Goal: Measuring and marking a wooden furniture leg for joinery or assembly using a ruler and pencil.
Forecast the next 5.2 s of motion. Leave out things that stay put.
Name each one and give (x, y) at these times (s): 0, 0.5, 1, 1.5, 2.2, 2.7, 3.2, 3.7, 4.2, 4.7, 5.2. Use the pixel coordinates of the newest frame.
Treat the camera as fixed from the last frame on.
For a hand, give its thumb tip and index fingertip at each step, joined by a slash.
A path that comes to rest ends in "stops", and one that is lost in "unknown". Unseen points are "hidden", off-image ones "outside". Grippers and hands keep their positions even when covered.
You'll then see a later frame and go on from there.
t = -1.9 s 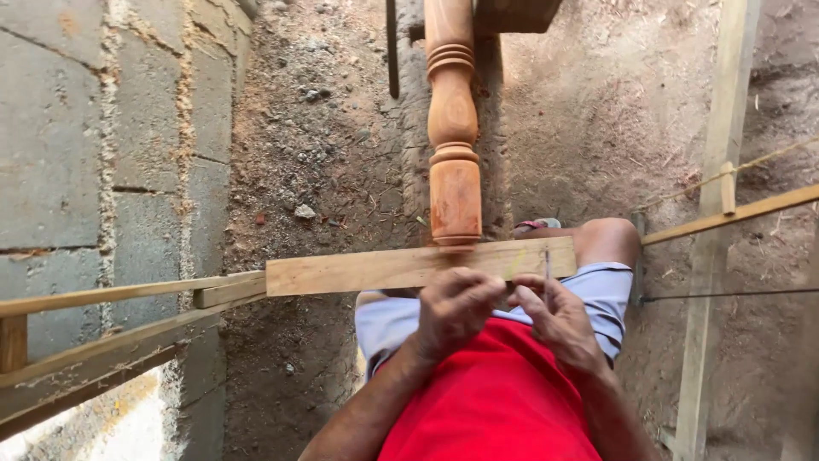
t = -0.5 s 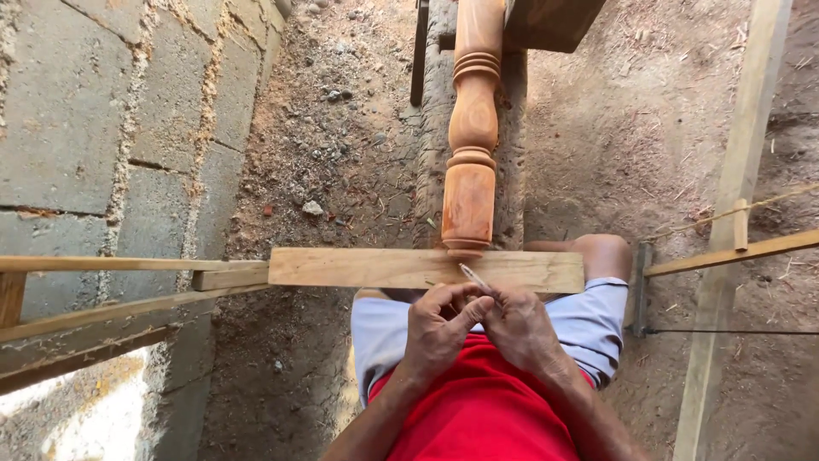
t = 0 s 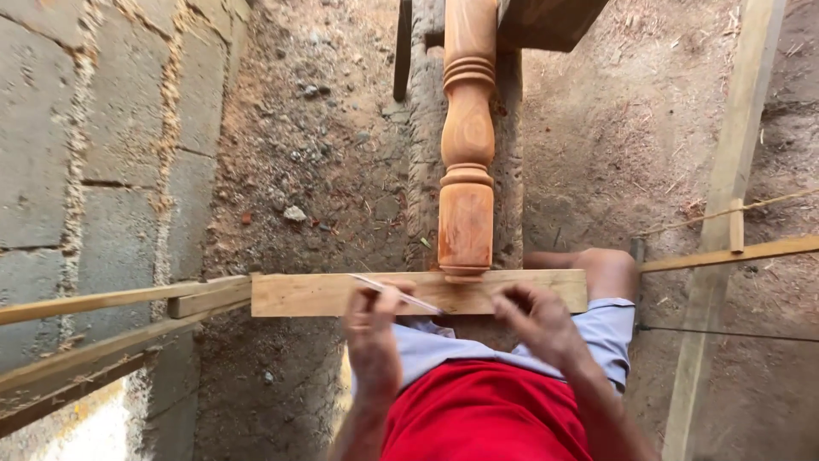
white pen with black end: (397, 295) (420, 234) (400, 227) (404, 229) (421, 222) (374, 272) (408, 275) (410, 278) (413, 280) (409, 290) (405, 284)
thin green leaf strip: hidden (442, 218) (424, 210) (429, 209) (452, 201) (444, 232) (436, 261) (445, 265) stops
flat pale wooden board: (420, 293) (420, 293) (420, 293) (420, 293) (420, 293) (431, 283) (433, 283) (438, 284) (436, 278) (434, 250) (436, 246)
left hand: (408, 292)/(414, 292) (439, 220)/(443, 224) (414, 208)/(416, 214) (415, 207)/(416, 213) (437, 201)/(436, 211) (379, 240)/(379, 247) (422, 254)/(421, 260) (422, 257)/(424, 261) (427, 257)/(428, 263) (424, 265)/(424, 271) (420, 262)/(419, 269)
right hand: (492, 311)/(488, 310) (468, 222)/(470, 226) (462, 226)/(488, 208) (451, 239)/(502, 194) (455, 242)/(497, 216) (460, 306)/(494, 239) (458, 296)/(500, 232) (460, 310)/(502, 236) (471, 300)/(495, 238) (487, 280)/(492, 230) (488, 277)/(480, 221)

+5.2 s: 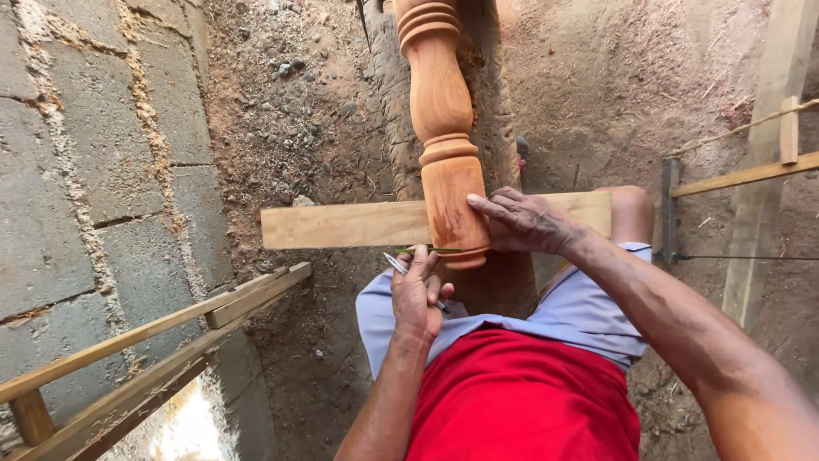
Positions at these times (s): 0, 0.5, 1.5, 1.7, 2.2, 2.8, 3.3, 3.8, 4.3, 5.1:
white pen with black end: (407, 273) (400, 258) (411, 216) (411, 215) (412, 215) (412, 217) (405, 217) (414, 212) stops
thin green leaf strip: (444, 251) (426, 222) (452, 186) (449, 186) (454, 186) (455, 189) (463, 189) stops
left hand: (418, 247)/(419, 254) (412, 225)/(415, 230) (438, 192)/(439, 202) (437, 193)/(437, 203) (437, 196)/(439, 202) (436, 198)/(436, 206) (429, 200)/(431, 206) (438, 198)/(438, 201) (437, 193)/(438, 197) (443, 193)/(446, 195)
right hand: (495, 247)/(476, 192) (493, 255)/(484, 198) (466, 223)/(469, 184) (467, 220)/(471, 181) (471, 219)/(475, 181) (472, 220)/(477, 182) (469, 229)/(474, 186) (450, 244)/(475, 186) (458, 243)/(483, 185) (461, 247)/(463, 191)

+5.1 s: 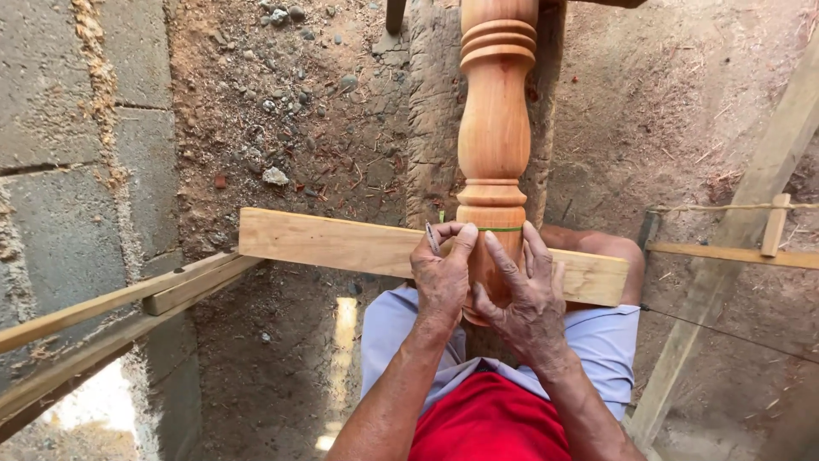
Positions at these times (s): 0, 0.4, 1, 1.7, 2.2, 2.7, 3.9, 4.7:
white pen with black end: (434, 242) (436, 236) (401, 238) (413, 262) (439, 258) stops
left hand: (468, 229)/(467, 230) (471, 223)/(469, 227) (409, 243)/(408, 229) (431, 264)/(429, 232) (452, 243)/(452, 233) (458, 239)/(456, 232) stops
right hand: (477, 291)/(497, 237) (467, 292)/(484, 230) (473, 288)/(480, 227) stops

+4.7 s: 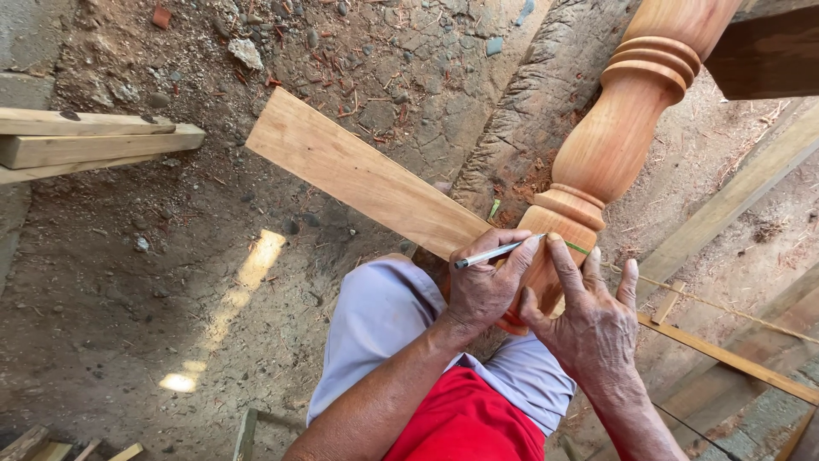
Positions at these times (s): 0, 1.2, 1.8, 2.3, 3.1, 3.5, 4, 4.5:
white pen with black end: (495, 252) (498, 253) (463, 229) (497, 245) (482, 229) (554, 305) (526, 285) (528, 326)
thin green leaf strip: (575, 246) (577, 249) (577, 245) (567, 266) (557, 286) (569, 297) (554, 283) (564, 290)
left hand: (531, 243)/(527, 235) (536, 244)/(529, 236) (496, 222)/(498, 228) (517, 260)/(509, 236) (523, 249)/(504, 231) (571, 311)/(552, 304) (539, 287)/(540, 275) (527, 281)/(565, 284)
right hand: (524, 296)/(558, 236) (525, 297)/(559, 239) (527, 294)/(562, 238) (519, 297)/(557, 256) (506, 301)/(560, 279) (514, 306)/(581, 293) (517, 313)/(576, 300) (529, 321)/(583, 311)

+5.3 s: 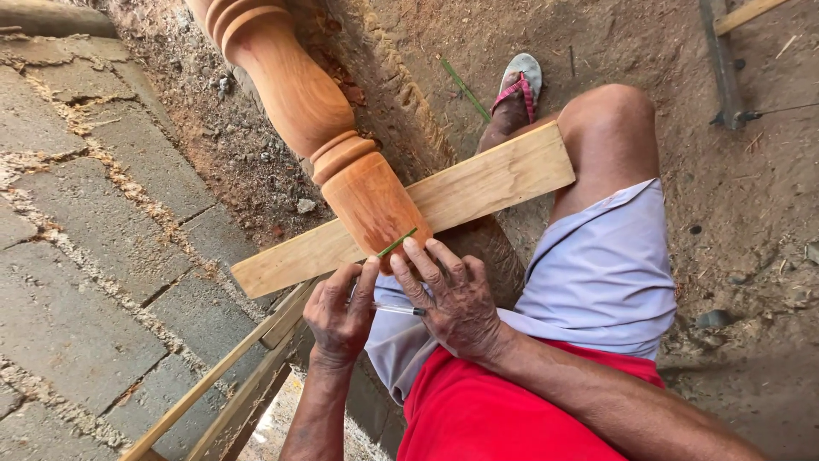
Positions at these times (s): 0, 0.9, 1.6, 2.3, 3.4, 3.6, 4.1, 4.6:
left hand: (360, 276)/(372, 258) (376, 271)/(378, 254) (392, 275)/(376, 254) stops
right hand: (417, 291)/(396, 257) (415, 290)/(396, 256) (416, 288)/(396, 259) (416, 286)/(399, 257) (423, 283)/(413, 244) stops

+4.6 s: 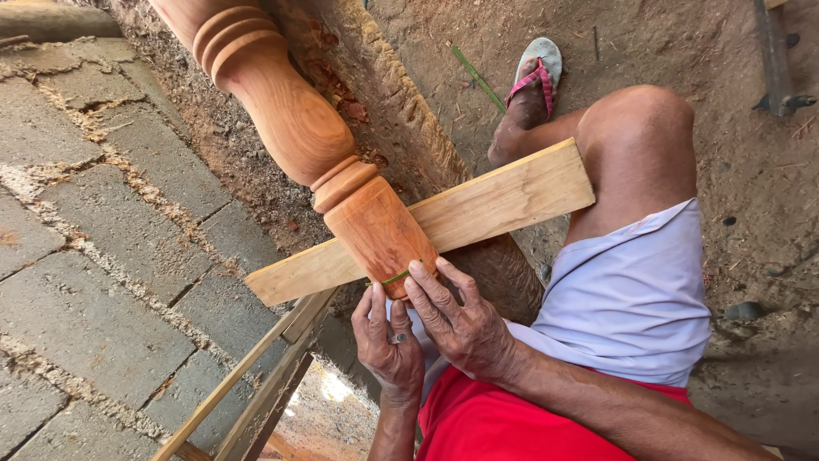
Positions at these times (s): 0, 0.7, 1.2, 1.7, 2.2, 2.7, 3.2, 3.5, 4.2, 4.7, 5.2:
white pen with black end: (397, 338) (396, 339) (397, 339) (396, 342) (400, 337) (393, 328) (391, 324) (392, 317) (354, 285) (338, 294) (303, 227)
thin green leaf strip: (394, 277) (394, 276) (396, 277) (398, 279) (399, 280) (381, 282) (378, 286) (372, 287) (377, 285) (377, 286) (372, 274)
left hand: (398, 305)/(379, 284) (399, 304)/(380, 284) (401, 305)/(380, 285) (401, 307)/(381, 287) (400, 306)/(378, 286) (390, 307)/(356, 291) (388, 315)/(354, 291) (392, 311)/(356, 287) (342, 288)/(357, 271) (336, 299)/(349, 287) (335, 250)/(302, 220)
right hand: (424, 316)/(411, 280) (425, 314)/(412, 279) (428, 313)/(415, 278) (426, 316)/(414, 282) (418, 327)/(391, 299) (409, 317)/(365, 299) (415, 308)/(369, 292) (416, 309)/(360, 296) (417, 310)/(364, 288) (415, 309)/(362, 291) (401, 299)/(352, 281)

